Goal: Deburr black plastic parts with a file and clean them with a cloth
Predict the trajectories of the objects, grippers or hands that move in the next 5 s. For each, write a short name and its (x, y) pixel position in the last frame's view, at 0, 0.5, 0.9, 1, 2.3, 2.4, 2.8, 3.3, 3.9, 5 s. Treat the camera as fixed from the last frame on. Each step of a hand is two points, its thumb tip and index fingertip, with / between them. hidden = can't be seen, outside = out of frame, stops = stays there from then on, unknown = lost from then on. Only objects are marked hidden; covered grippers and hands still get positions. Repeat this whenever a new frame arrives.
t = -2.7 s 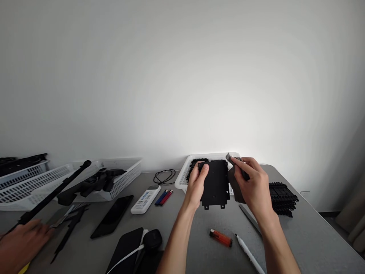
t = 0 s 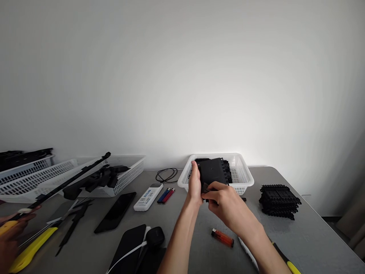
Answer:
black ribbed plastic tray part: (212, 174) (208, 167) (214, 161) (218, 164) (213, 170) (210, 169) (208, 168) (211, 167) (224, 165) (222, 164)
gray cleaning cloth: (228, 207) (235, 212) (232, 183) (234, 179) (234, 194) (236, 198) (238, 199) (214, 250) stops
left hand: (193, 160)/(206, 161) (196, 160)/(199, 158) (211, 169)/(207, 160) (214, 171)/(209, 159) (214, 166)/(209, 159) (211, 164)/(206, 158) (212, 165)/(207, 158) (208, 171)/(205, 173) (213, 165)/(217, 156) (214, 164)/(215, 161)
right hand: (216, 200)/(201, 206) (229, 188)/(216, 186) (234, 166)/(231, 165) (238, 164)/(234, 161) (229, 175)/(220, 168) (229, 178)/(219, 172) (237, 177)/(233, 187) (216, 204)/(208, 201) (234, 165)/(228, 158) (232, 164)/(227, 172)

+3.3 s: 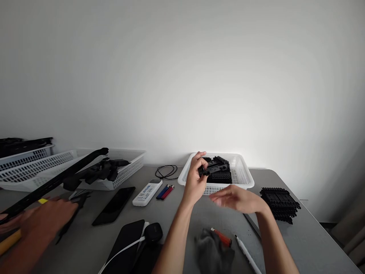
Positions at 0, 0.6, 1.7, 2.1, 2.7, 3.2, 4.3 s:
black ribbed plastic tray part: (213, 167) (227, 165) (224, 165) (223, 164) (228, 168) (228, 165) (228, 160)
left hand: (210, 171)/(206, 173) (215, 165)/(219, 156) (216, 164)/(217, 161) (214, 162)/(211, 155) (214, 161)/(219, 157) (214, 163)/(219, 158) (216, 163)/(214, 157)
right hand: (216, 204)/(208, 201) (236, 166)/(230, 159) (234, 165)/(228, 172) (233, 166)/(227, 160) (241, 160)/(233, 162) (242, 159)/(234, 163) (234, 167)/(235, 156)

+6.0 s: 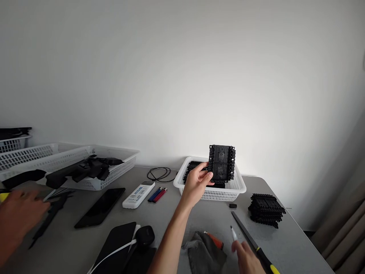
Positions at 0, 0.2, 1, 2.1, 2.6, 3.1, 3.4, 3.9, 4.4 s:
black ribbed plastic tray part: (221, 164) (221, 163) (225, 166) (225, 167) (225, 168) (226, 171) (231, 175) (232, 177) (209, 156)
white marker pen: (236, 240) (253, 206) (247, 174) (250, 182) (245, 182) (247, 183) (252, 178) (252, 180) (266, 177)
left hand: (215, 172)/(213, 162) (214, 171)/(211, 162) (219, 173)/(216, 163) (220, 174)/(214, 164) (222, 174)/(214, 165) (222, 177)/(214, 167) (224, 181)/(217, 170) (225, 183)/(218, 171) (207, 167)/(197, 159)
right hand: (239, 243)/(232, 245) (257, 206)/(252, 197) (236, 173)/(235, 183) (236, 178)/(234, 175) (234, 178)/(231, 174) (237, 178)/(234, 172) (242, 174)/(241, 166) (241, 174)/(240, 165) (249, 179)/(257, 164)

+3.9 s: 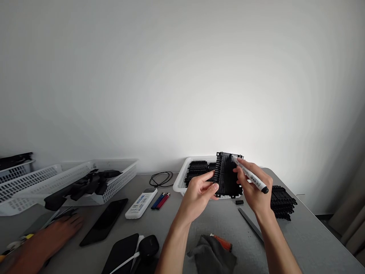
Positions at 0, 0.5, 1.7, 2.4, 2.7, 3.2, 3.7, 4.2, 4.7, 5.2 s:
black ribbed plastic tray part: (229, 174) (201, 156) (229, 186) (221, 158) (217, 161) (216, 164) (215, 163) (219, 166) stops
black ribbed plastic tray part: (281, 195) (281, 195) (281, 195) (281, 195) (281, 195) (281, 195) (281, 195) (281, 195) (276, 195) (259, 168)
white marker pen: (250, 175) (265, 171) (259, 252) stops
left hand: (221, 183)/(214, 169) (198, 168)/(189, 160) (215, 177)/(217, 172) (213, 150)/(210, 149) (213, 156)/(211, 154) (211, 167)/(209, 163) (210, 162)/(208, 159) (184, 148)/(186, 142) (201, 207)/(201, 200) (221, 195)/(220, 179)
right hand: (238, 170)/(235, 161) (246, 176)/(254, 157) (258, 186)/(247, 180) (232, 152)/(230, 156) (224, 155)/(225, 156) (221, 160)/(223, 159) (220, 157)/(221, 155) (258, 171)/(250, 166) (284, 202)/(272, 197) (259, 181)/(247, 174)

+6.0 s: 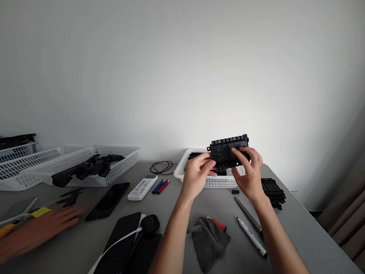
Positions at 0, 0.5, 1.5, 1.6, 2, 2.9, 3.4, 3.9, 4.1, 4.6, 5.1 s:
black ribbed plastic tray part: (229, 151) (227, 154) (225, 154) (224, 154) (225, 153) (227, 155) (223, 157) (222, 154) (222, 152) (219, 151) (227, 155)
orange lighter: (218, 225) (218, 225) (218, 225) (218, 225) (218, 225) (218, 225) (218, 225) (218, 225) (216, 219) (224, 201) (221, 178)
left hand: (217, 159)/(216, 153) (213, 160)/(212, 153) (209, 158)/(207, 151) (207, 158)/(206, 152) (208, 157)/(207, 152) (213, 160)/(211, 153) (212, 164)/(209, 156) (209, 162)/(207, 153) (210, 162)/(208, 153) (208, 159)/(206, 151) (215, 163)/(215, 155)
right hand: (237, 165)/(234, 149) (248, 158)/(243, 151) (246, 161)/(241, 151) (244, 161)/(239, 151) (244, 161)/(241, 150) (249, 158)/(244, 150) (243, 160)/(240, 154) (222, 213)/(222, 214) (216, 222)/(219, 219) (225, 207)/(223, 210) (222, 162)/(219, 178)

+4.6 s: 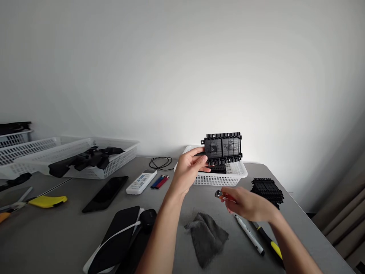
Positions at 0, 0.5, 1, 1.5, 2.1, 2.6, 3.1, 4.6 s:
black ribbed plastic tray part: (222, 148) (231, 153) (237, 157) (239, 159) (237, 157) (230, 157) stops
orange lighter: (226, 197) (227, 173) (227, 177) (226, 172) (233, 165) (245, 164) (242, 165) (252, 159)
left hand: (212, 155)/(209, 148) (218, 160)/(218, 152) (220, 164)/(222, 158) (221, 165)/(223, 159) (222, 165)/(223, 158) (218, 162)/(217, 155) (219, 163)/(219, 155) (217, 157)/(218, 150)
right hand: (226, 203)/(224, 207) (227, 159)/(223, 174) (226, 166)/(225, 177) (228, 167)/(227, 176) (235, 163)/(235, 171) (249, 159)/(248, 166) (244, 160)/(244, 168) (240, 152)/(237, 154)

